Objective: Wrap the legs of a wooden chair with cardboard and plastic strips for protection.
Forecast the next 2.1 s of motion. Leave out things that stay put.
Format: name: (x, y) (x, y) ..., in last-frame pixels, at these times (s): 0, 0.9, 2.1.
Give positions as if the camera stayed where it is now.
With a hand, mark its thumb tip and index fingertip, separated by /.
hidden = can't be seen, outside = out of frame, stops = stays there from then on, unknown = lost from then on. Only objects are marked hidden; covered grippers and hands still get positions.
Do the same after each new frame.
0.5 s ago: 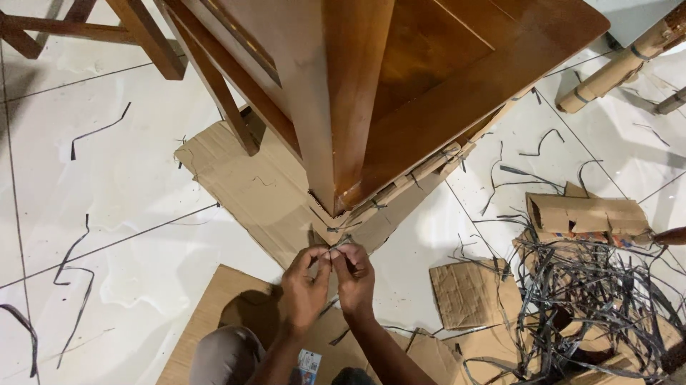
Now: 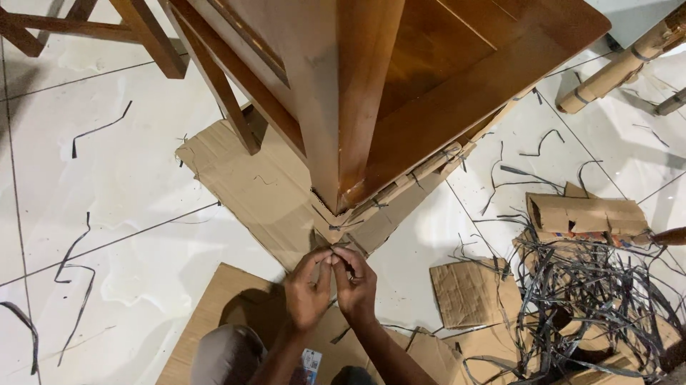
left hand: (327, 261)/(331, 252) (326, 250)/(327, 247) (319, 244)/(320, 241)
right hand: (335, 259)/(334, 251) (335, 253)/(334, 250) (349, 263)/(351, 271)

